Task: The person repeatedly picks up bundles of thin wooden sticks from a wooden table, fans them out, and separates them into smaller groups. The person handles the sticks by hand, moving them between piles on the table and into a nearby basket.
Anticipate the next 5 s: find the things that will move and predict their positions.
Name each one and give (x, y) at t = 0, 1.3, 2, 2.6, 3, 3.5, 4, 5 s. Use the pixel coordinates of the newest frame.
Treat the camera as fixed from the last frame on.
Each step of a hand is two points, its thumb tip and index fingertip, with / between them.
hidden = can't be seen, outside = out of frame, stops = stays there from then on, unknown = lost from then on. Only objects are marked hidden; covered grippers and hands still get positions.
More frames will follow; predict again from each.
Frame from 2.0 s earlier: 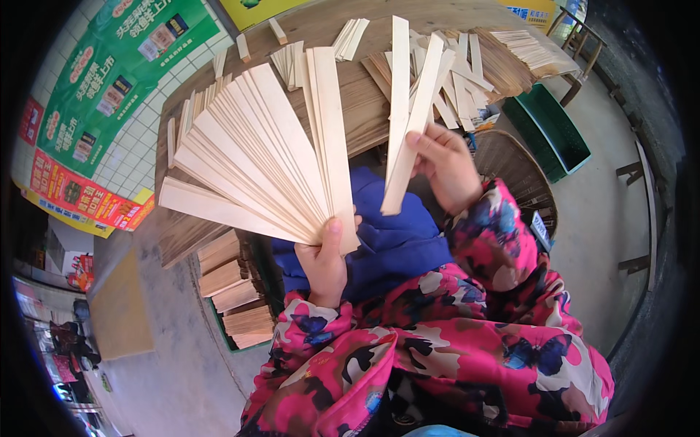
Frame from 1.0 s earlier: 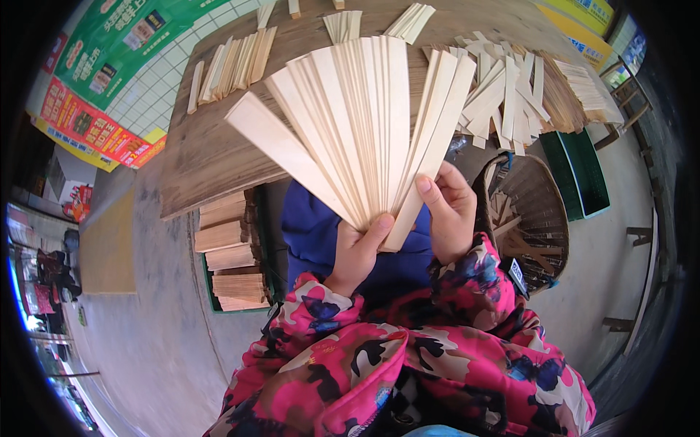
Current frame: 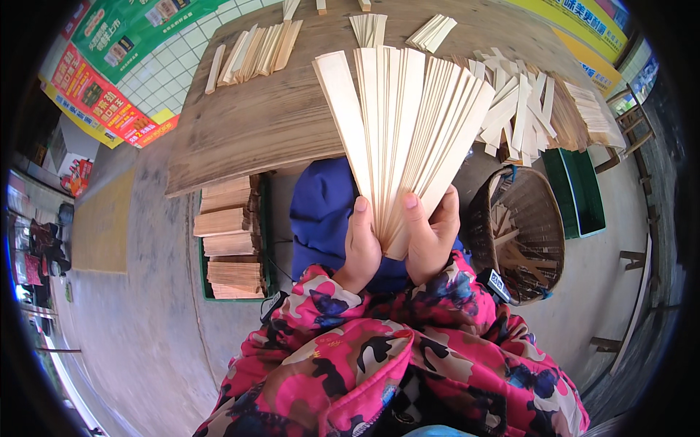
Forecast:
left hand: (357, 200)/(389, 184) (376, 202)/(398, 199) (382, 204)/(394, 200) (375, 201)/(388, 203) (380, 203)/(391, 205) (383, 208)/(397, 204) (388, 210)/(402, 201) (382, 210)/(386, 204)
right hand: (412, 195)/(426, 178) (411, 200)/(413, 181) (400, 203)/(414, 181) (407, 203)/(417, 182) (401, 201)/(406, 185) (406, 198)/(405, 183) (410, 199)/(402, 187) (414, 193)/(420, 176)

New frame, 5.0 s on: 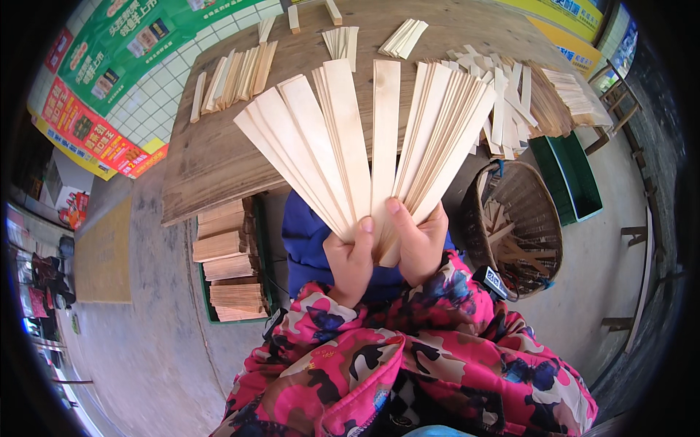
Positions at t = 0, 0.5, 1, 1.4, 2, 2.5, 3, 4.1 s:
large bundle of thin wooden sticks: (377, 153) (379, 151) (372, 155) (370, 153) (368, 154) (519, 166) (582, 218) (440, 155)
small bundle of thin wooden sticks: hidden hidden hidden hidden hidden (324, 157) (342, 155) (348, 149)
left hand: (365, 222)/(370, 215) (363, 220)/(379, 206) (359, 220)/(367, 215) (365, 221)/(371, 214) (368, 217)/(368, 210) (363, 214)/(369, 211) (377, 213)/(383, 213) (364, 224)/(386, 223)
right hand: (394, 202)/(399, 184) (395, 201)/(388, 182) (389, 203)/(390, 187) (393, 201)/(393, 187) (391, 198)/(387, 187) (498, 188)/(493, 186) (559, 217)/(556, 214) (398, 197)/(395, 183)

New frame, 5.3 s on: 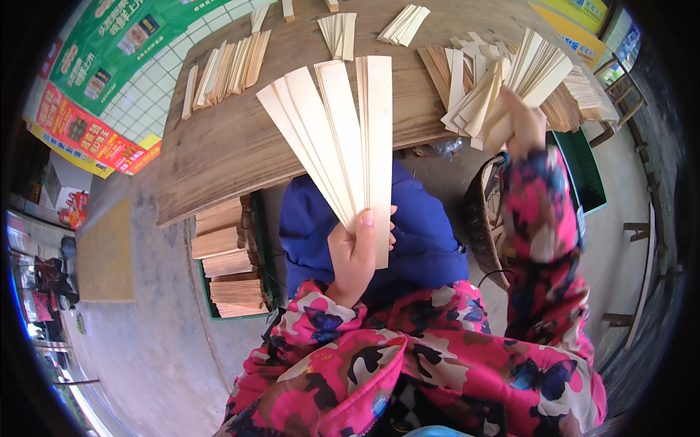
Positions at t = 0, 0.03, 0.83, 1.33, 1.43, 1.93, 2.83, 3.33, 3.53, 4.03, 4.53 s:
large bundle of thin wooden sticks: (530, 82) (520, 87) (437, 142) (486, 114) (444, 139) (436, 156) (440, 155) (433, 155) (444, 155) (441, 155) (437, 159)
left hand: (366, 210)/(390, 210) (366, 210)/(390, 210) (366, 218)/(386, 215) (366, 211)/(390, 210) (367, 214)/(386, 213) (357, 223)/(380, 228) (366, 224)/(382, 222) (371, 224)/(380, 241) (369, 223)/(384, 233) (369, 224)/(385, 230) (371, 224)/(389, 223)
right hand: (499, 86)/(498, 96) (495, 94)/(492, 98) (411, 176)/(405, 162) (466, 141)/(462, 138) (420, 182)/(418, 175) (395, 211)/(391, 192) (413, 201)/(408, 182) (405, 204)/(399, 186) (417, 196)/(413, 180) (414, 202)/(408, 184) (403, 208)/(397, 190)

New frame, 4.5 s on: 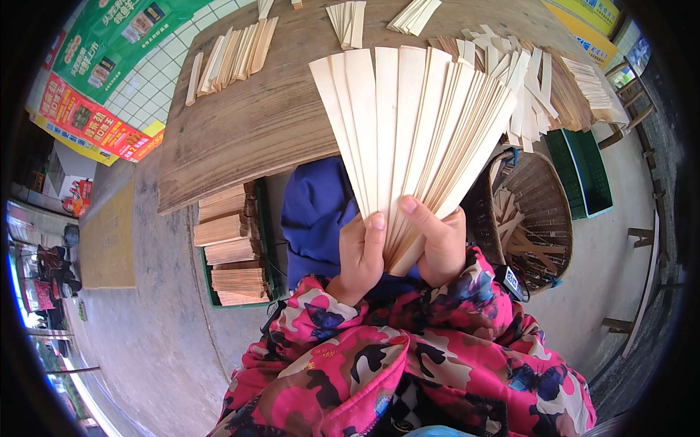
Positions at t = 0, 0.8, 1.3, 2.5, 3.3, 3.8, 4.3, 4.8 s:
large bundle of thin wooden sticks: (446, 151) (451, 150) (452, 145) (426, 145) (438, 153) (545, 83) (433, 130) (419, 131)
small bundle of thin wooden sticks: (364, 140) (380, 142) (379, 142) hidden hidden hidden hidden hidden
left hand: (376, 215)/(394, 215) (379, 214)/(388, 229) (375, 211)/(390, 223) (368, 214)/(388, 223) (388, 213)/(391, 229) (396, 213)/(407, 223) (395, 220)/(410, 221) (367, 217)/(387, 234)
right hand: (410, 200)/(404, 181) (419, 192)/(413, 174) (431, 180)/(427, 163) (401, 202)/(393, 186) (428, 194)/(418, 178) (522, 86)/(513, 90) (403, 188)/(396, 177) (403, 186)/(404, 166)

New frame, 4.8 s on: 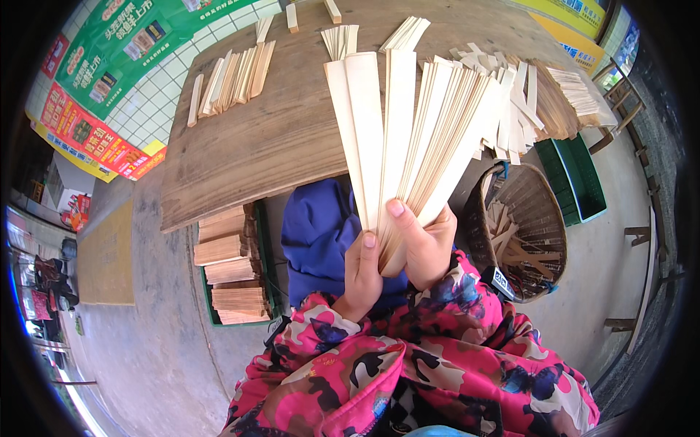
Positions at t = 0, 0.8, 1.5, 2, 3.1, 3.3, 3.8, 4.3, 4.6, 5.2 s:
large bundle of thin wooden sticks: (410, 151) (412, 155) (415, 156) (419, 154) (419, 157) (420, 157) (450, 162) stops
left hand: (365, 233)/(384, 249) (361, 234)/(381, 219) (371, 230)/(390, 224) (369, 233)/(390, 224) (366, 232)/(386, 218) (364, 231)/(385, 220) (364, 229)/(380, 221) (369, 231)/(382, 231) (371, 232)/(382, 233) (365, 233)/(378, 217)

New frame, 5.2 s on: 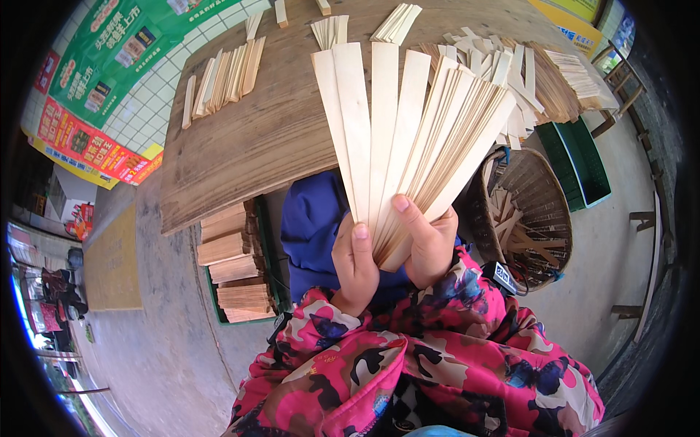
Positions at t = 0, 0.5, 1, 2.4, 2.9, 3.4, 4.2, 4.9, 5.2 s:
large bundle of thin wooden sticks: (446, 151) (455, 158) (475, 109) (431, 38) (413, 35) (457, 37) (357, 67) (338, 63) (332, 64)
few thin wooden sticks: (366, 137) (360, 140) (357, 133) (382, 82) (377, 79) (368, 82) hidden hidden hidden
left hand: (360, 227)/(374, 210) (371, 223)/(377, 210) (372, 208)/(381, 195) (339, 136)/(368, 160) (333, 128)/(359, 155) (325, 133)/(359, 148) (327, 137)/(344, 134) (329, 135)/(340, 128) (332, 140)/(330, 132)
right hand: (402, 199)/(401, 182) (416, 190)/(416, 180) (457, 129)/(457, 122) (401, 69)/(399, 55) (388, 59)/(387, 48) (434, 49)/(436, 46) (337, 97)/(347, 82) (360, 85)/(354, 79) (371, 84)/(357, 89)

